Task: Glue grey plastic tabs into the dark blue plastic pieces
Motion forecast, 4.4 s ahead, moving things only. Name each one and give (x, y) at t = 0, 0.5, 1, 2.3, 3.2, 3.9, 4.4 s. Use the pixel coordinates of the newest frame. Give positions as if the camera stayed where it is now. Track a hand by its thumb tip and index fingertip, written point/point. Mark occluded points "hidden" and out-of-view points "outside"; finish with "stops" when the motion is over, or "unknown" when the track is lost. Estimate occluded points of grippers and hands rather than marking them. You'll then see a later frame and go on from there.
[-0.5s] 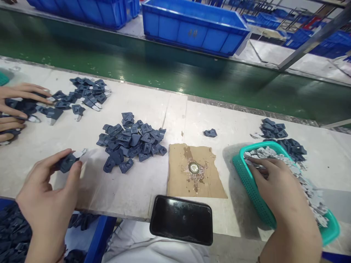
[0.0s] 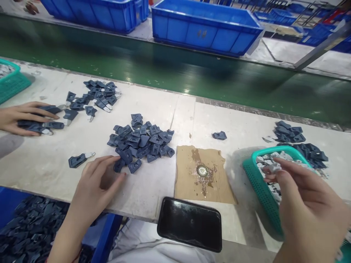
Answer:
dark blue plastic piece: (119, 165) (115, 171) (185, 181) (186, 182) (182, 185) (187, 188) (188, 190)
grey plastic tab: (273, 169) (225, 171) (212, 170) (214, 175) (205, 185) (199, 186) (196, 186)
left hand: (121, 172)/(120, 160) (119, 174)/(115, 159) (184, 187)/(185, 175) (188, 189)/(180, 183) (186, 187)/(184, 183) (189, 191)/(197, 178) (188, 194)/(197, 180)
right hand: (277, 170)/(275, 158) (226, 171)/(223, 169) (213, 174)/(210, 169) (215, 177)/(215, 174) (206, 188)/(206, 183) (201, 184)/(199, 185) (198, 185)/(194, 188)

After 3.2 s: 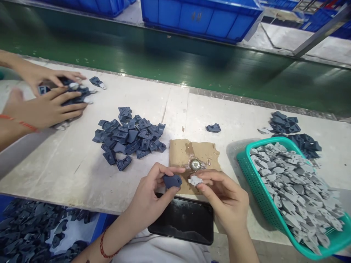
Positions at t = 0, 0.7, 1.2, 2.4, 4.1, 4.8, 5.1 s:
dark blue plastic piece: (172, 181) (177, 185) (178, 186) (167, 181) (52, 161) (51, 156) (51, 156)
grey plastic tab: (195, 180) (190, 182) (187, 182) (177, 178) (53, 150) hidden hidden
dark blue plastic piece: (109, 157) (109, 157) (109, 157) (109, 157) (109, 157) (107, 163) (102, 169)
grey plastic tab: hidden hidden hidden hidden hidden (243, 176) (212, 170)
left hand: (177, 184)/(174, 179) (180, 187)/(188, 174) (179, 191)/(188, 175) (173, 182)/(178, 178) (88, 159)/(87, 145) (110, 166)/(112, 158) (112, 169)/(102, 165)
right hand: (197, 183)/(197, 179) (192, 180)/(189, 180) (189, 181)/(185, 184) (177, 167)/(186, 187) (262, 171)/(260, 172) (245, 176)/(243, 170) (216, 165)/(217, 173)

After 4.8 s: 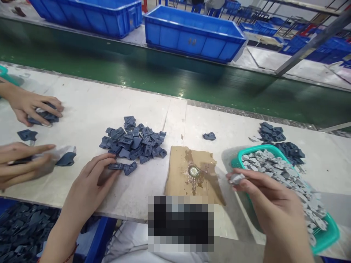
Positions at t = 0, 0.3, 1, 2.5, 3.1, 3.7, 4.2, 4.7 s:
dark blue plastic piece: (115, 167) (111, 172) (174, 183) (175, 181) (175, 183) (179, 193) (79, 169) (77, 166)
grey plastic tab: (237, 178) (210, 173) (193, 171) (183, 178) (183, 178) (192, 191) (90, 162) (91, 166)
left hand: (116, 170)/(118, 162) (118, 172)/(109, 169) (178, 185)/(181, 179) (181, 184)/(179, 181) (181, 185)/(179, 186) (184, 197)/(184, 190) (85, 169)/(87, 161) (132, 174)/(134, 165)
right hand: (238, 179)/(237, 174) (213, 169)/(214, 177) (197, 171)/(199, 180) (185, 174)/(189, 187) (185, 173)/(191, 189) (210, 181)/(205, 194) (249, 171)/(245, 167) (250, 167)/(255, 168)

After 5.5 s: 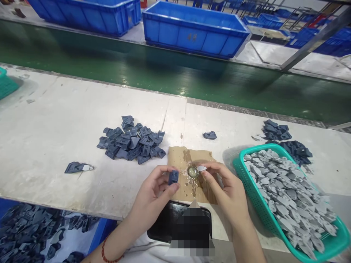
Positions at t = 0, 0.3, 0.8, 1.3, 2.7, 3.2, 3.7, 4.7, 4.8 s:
dark blue plastic piece: (173, 177) (173, 176) (175, 179) (175, 179) (176, 181) (178, 183) (177, 183) (173, 189) (165, 188)
grey plastic tab: (201, 169) (204, 169) (199, 168) (209, 169) (200, 173) (186, 178) (183, 179) (183, 186) (176, 184)
left hand: (178, 182)/(177, 175) (179, 182)/(181, 175) (179, 184)/(185, 178) (180, 185)/(185, 178) (182, 184)/(186, 181) (185, 187)/(186, 182) (184, 186)/(188, 184) (181, 188)/(183, 192) (169, 188)/(173, 187)
right hand: (203, 170)/(200, 169) (205, 170)/(202, 167) (202, 168)/(201, 169) (213, 167)/(205, 163) (205, 171)/(207, 175) (190, 175)/(193, 184) (186, 176)/(189, 187) (191, 181)/(191, 199) (216, 177)/(207, 184)

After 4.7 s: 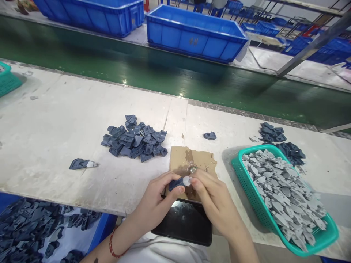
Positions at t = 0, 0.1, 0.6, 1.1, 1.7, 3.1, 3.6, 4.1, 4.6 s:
dark blue plastic piece: (78, 164) (78, 164) (78, 164) (45, 153) stops
dark blue plastic piece: (176, 185) (168, 183) (95, 181) (56, 160) (65, 157) stops
grey plastic tab: (187, 180) (180, 179) (107, 174) (69, 152) hidden (76, 149) stops
dark blue plastic piece: (108, 141) (108, 141) (108, 141) (108, 141) (103, 144) (174, 174) (173, 174) (176, 178) (178, 180)
grey plastic tab: hidden hidden hidden (258, 172) (212, 170) (198, 168) (198, 170) (205, 171) (194, 176)
left hand: (184, 184)/(185, 188) (171, 184)/(175, 183) (102, 180)/(105, 173) (74, 158)/(67, 151) (109, 146)/(108, 140) (181, 178)/(168, 176) (181, 180)/(179, 171) (182, 181)/(182, 179) (184, 183)/(185, 180)
right hand: (193, 177)/(193, 194) (217, 173)/(208, 181) (247, 169)/(247, 171) (261, 176)/(265, 172) (212, 165)/(208, 169) (201, 171)/(197, 171) (200, 172)/(198, 173) (207, 169)/(209, 175) (196, 173)/(198, 181)

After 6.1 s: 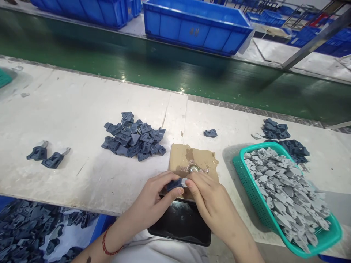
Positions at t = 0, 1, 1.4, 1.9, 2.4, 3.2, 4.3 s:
dark blue plastic piece: (173, 185) (56, 162) stops
grey plastic tab: (184, 182) (70, 156) stops
dark blue plastic piece: (110, 144) (110, 144) (111, 145) (116, 162) (173, 177) (177, 178) (177, 180)
grey plastic tab: hidden hidden (261, 164) (225, 174) (210, 173) (195, 168) (186, 176)
left hand: (183, 186)/(184, 185) (84, 154)/(78, 146) (115, 149)/(114, 142) (121, 164)/(117, 156) (180, 183)/(178, 173) (182, 182)/(185, 175) (184, 184)/(184, 178)
right hand: (188, 180)/(189, 196) (246, 162)/(244, 166) (263, 159)/(251, 158) (228, 169)/(216, 167) (208, 166)/(212, 174) (196, 167)/(200, 178) (186, 166)/(194, 183)

